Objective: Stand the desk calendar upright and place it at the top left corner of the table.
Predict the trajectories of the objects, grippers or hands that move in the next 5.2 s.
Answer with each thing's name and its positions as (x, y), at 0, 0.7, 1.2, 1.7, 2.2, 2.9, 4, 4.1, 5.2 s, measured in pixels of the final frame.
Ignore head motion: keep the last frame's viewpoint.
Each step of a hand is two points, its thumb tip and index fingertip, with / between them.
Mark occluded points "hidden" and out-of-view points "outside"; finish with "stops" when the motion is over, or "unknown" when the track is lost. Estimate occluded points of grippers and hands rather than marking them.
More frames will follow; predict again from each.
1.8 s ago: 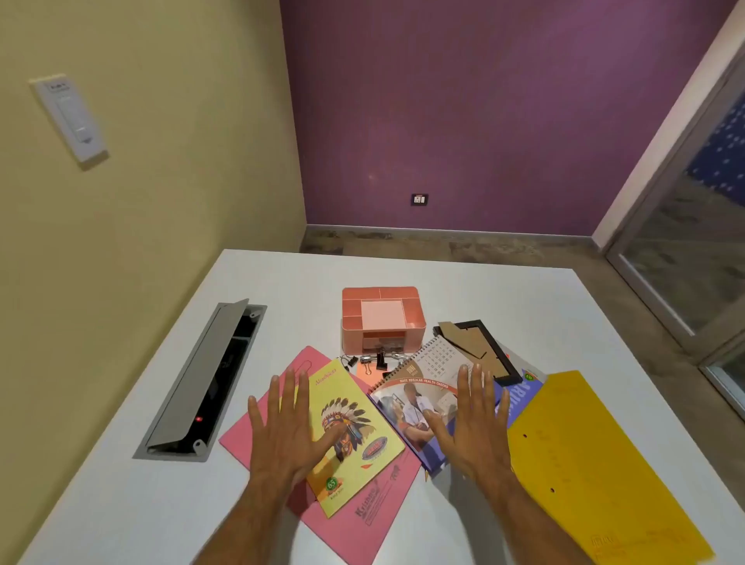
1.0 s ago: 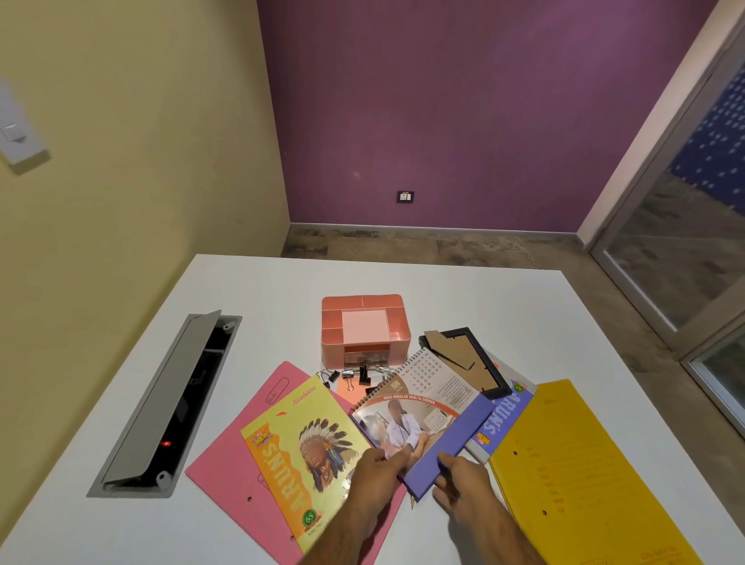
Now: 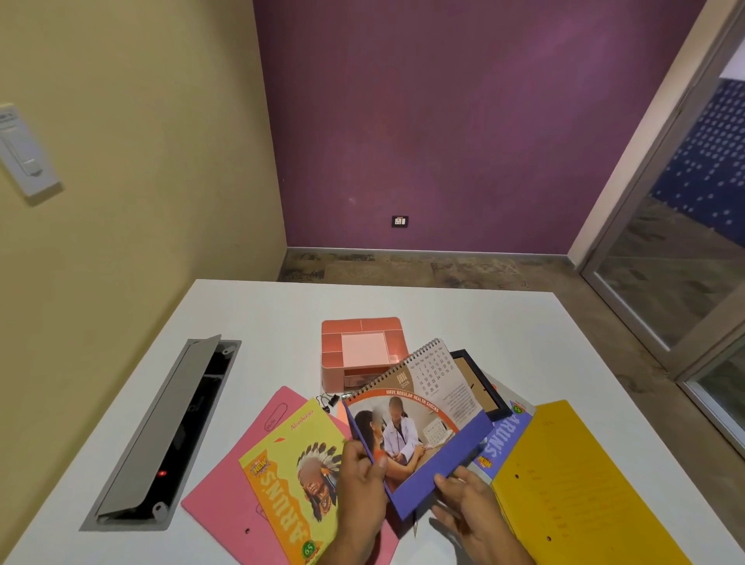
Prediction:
spiral desk calendar: (417, 422) (422, 403) (396, 404) (381, 405) (357, 386) (243, 276) (220, 287) stops
left hand: (382, 461)/(380, 452) (351, 420)/(355, 403) (325, 410)/(324, 394) (317, 406)/(304, 385) (295, 389)/(294, 384) (187, 282)/(182, 283) (183, 300)/(177, 301) (185, 301)/(177, 300) (198, 303)/(191, 306)
right hand: (432, 479)/(435, 467) (455, 427)/(486, 409) (431, 429)/(466, 420) (420, 431)/(434, 411) (413, 388)/(414, 379) (294, 276)/(295, 268) (257, 288)/(260, 279) (256, 289)/(260, 278) (294, 303)/(307, 290)

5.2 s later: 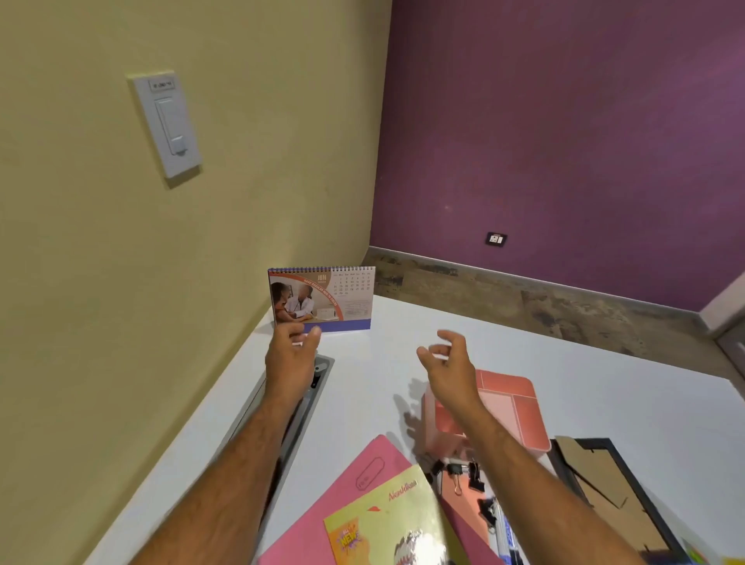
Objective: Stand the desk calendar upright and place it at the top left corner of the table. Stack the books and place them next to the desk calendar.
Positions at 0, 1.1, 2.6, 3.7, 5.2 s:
yellow notebook with headdress picture: (393, 527) outside outside (524, 561) hidden
left hand: (315, 327)/(304, 327) outside (445, 547)/(433, 528) (484, 523)/(485, 505) (478, 531)/(475, 508)
right hand: (423, 347)/(438, 332) outside outside outside outside/(582, 544)

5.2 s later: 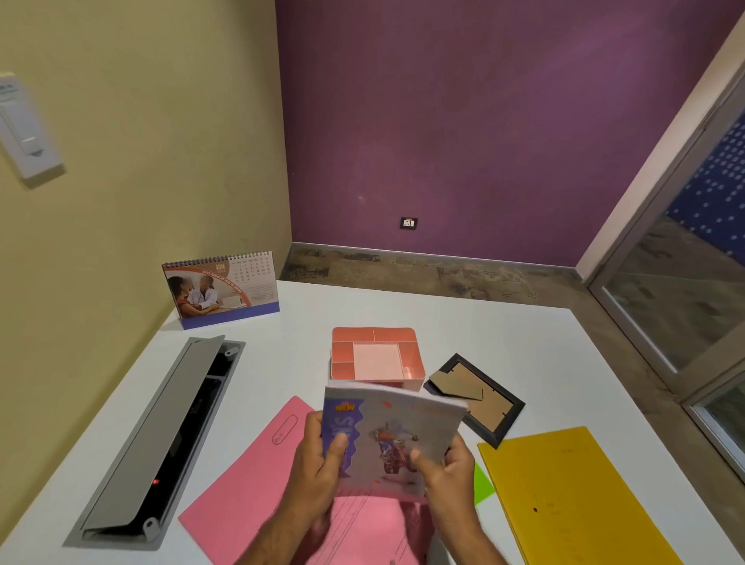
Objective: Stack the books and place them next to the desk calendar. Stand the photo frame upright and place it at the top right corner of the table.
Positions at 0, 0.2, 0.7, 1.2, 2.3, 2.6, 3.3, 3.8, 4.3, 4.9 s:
grey notebook with motorbike picture: (389, 443) (381, 456) (369, 439) (338, 336) (320, 325) (317, 332) (321, 330) (312, 324) stops
left hand: (345, 433)/(342, 418) (338, 451)/(335, 432) (325, 424)/(320, 409) (288, 330)/(301, 326) (288, 312)/(284, 309) (287, 319)/(283, 316) (300, 319)/(284, 314) (317, 294)/(305, 289) (448, 317)/(442, 329) (480, 371)/(458, 392)
right hand: (411, 457)/(423, 426) (397, 472)/(416, 442) (389, 442)/(404, 405) (368, 352)/(359, 330) (338, 323)/(346, 316) (336, 329)/(343, 323) (335, 328)/(347, 321) (399, 291)/(410, 292) (490, 336)/(494, 345) (510, 385)/(511, 395)

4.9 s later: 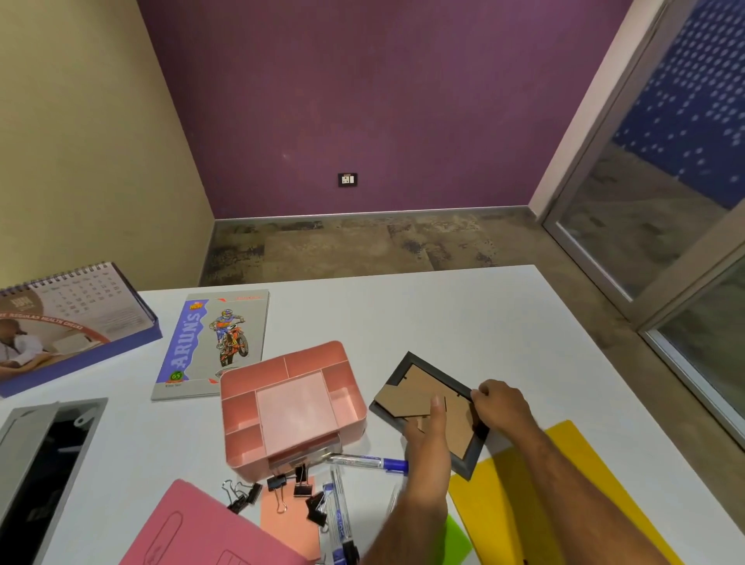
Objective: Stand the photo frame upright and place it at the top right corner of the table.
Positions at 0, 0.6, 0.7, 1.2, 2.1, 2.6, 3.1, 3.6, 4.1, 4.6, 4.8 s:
black photo frame: (428, 410) (438, 395) (442, 404) (457, 419) (485, 409) (543, 318) (549, 288) stops
yellow folder: (530, 507) (530, 507) (530, 507) (530, 507) (530, 507) (530, 507) (530, 507) (530, 507) (530, 507) (530, 507) (534, 531)
left hand: (437, 396)/(413, 413) (433, 439)/(427, 399) (444, 441)/(446, 400) (416, 394)/(423, 389) (444, 356)/(443, 352) (474, 358)/(452, 328) (493, 368)/(472, 332) (492, 368)/(472, 332) (482, 365)/(458, 346) (485, 438)/(465, 424) (511, 518)/(476, 508)
right hand: (478, 389)/(480, 399) (480, 391)/(482, 392) (482, 387)/(485, 388) (525, 368)/(482, 385) (497, 422)/(491, 401) (552, 321)/(554, 314) (555, 297)/(556, 290) (555, 297)/(555, 289) (566, 330)/(577, 321) (595, 445)/(613, 444) (611, 504)/(635, 493)

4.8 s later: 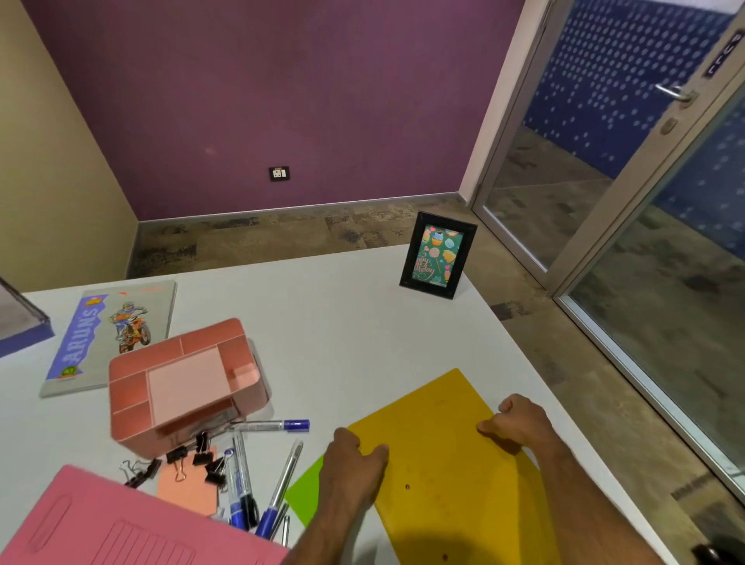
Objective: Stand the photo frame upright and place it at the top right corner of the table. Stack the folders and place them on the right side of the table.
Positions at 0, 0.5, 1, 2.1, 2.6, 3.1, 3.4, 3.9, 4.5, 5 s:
yellow folder: (454, 478) (454, 484) (420, 446) (335, 424) (342, 426) (345, 425) (331, 429) (265, 429) (258, 392) (277, 397)
pink folder: (116, 530) (116, 530) (116, 530) outside outside outside outside outside outside outside
left hand: (388, 450)/(362, 449) (411, 498)/(370, 491) (338, 467)/(330, 430) outside outside outside outside outside outside outside
right hand: (480, 430)/(502, 419) (494, 481)/(519, 459) (460, 462)/(462, 444) (295, 517)/(310, 447) (289, 532)/(308, 463) (302, 533)/(319, 469) (287, 549)/(299, 474) (188, 564)/(227, 468) (237, 492)/(248, 443) (208, 545)/(259, 462)

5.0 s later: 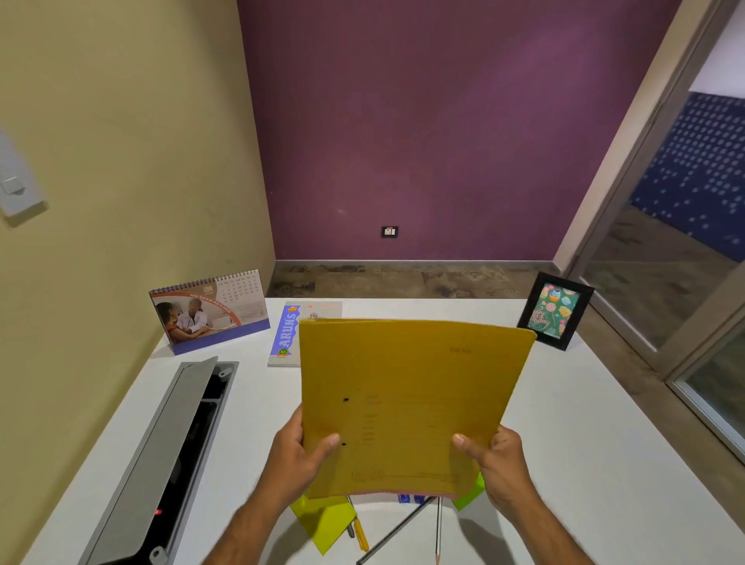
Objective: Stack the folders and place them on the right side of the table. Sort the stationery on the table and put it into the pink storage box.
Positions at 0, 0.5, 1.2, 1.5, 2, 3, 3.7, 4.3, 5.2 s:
yellow folder: (405, 408) (463, 383) (533, 306) (523, 326) (503, 315) (480, 346) (477, 340) stops
pink folder: (378, 497) (466, 500) (507, 355) hidden hidden hidden hidden hidden hidden
left hand: (342, 434)/(330, 402) (409, 404)/(406, 379) (473, 329)/(467, 311) (465, 342)/(466, 324) (462, 342)/(455, 329) (450, 350)/(441, 345) (470, 350)/(449, 330) (434, 357)/(413, 334) (399, 469)/(388, 475)
right hand: (454, 438)/(456, 415) (509, 401)/(509, 384) (556, 340)/(562, 322) (541, 356)/(548, 343) (538, 352)/(543, 340) (517, 357)/(524, 353) (518, 348)/(533, 344) (485, 379)/(501, 366) (420, 473)/(436, 482)

